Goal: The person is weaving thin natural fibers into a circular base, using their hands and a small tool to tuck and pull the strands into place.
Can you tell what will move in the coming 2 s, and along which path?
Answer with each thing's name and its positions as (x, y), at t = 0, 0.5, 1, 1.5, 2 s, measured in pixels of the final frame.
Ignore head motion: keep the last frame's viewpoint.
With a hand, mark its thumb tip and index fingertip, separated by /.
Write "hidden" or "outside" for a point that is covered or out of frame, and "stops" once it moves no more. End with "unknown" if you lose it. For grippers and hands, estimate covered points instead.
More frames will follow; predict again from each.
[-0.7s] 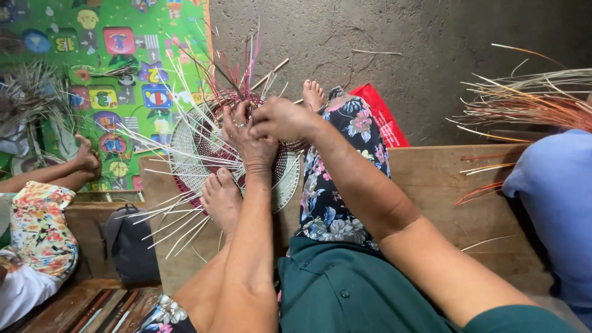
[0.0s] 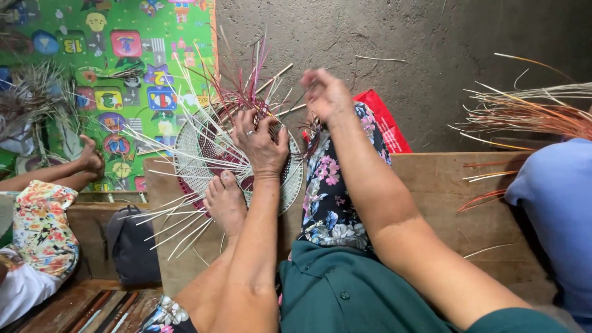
thin dark weaving fiber strand: (298, 102) (298, 149) (299, 118) (292, 131) (294, 98)
right hand: (318, 72)/(314, 73) (269, 103)/(274, 115) (305, 87)/(302, 94) (281, 114)/(303, 101) (315, 60)/(310, 63)

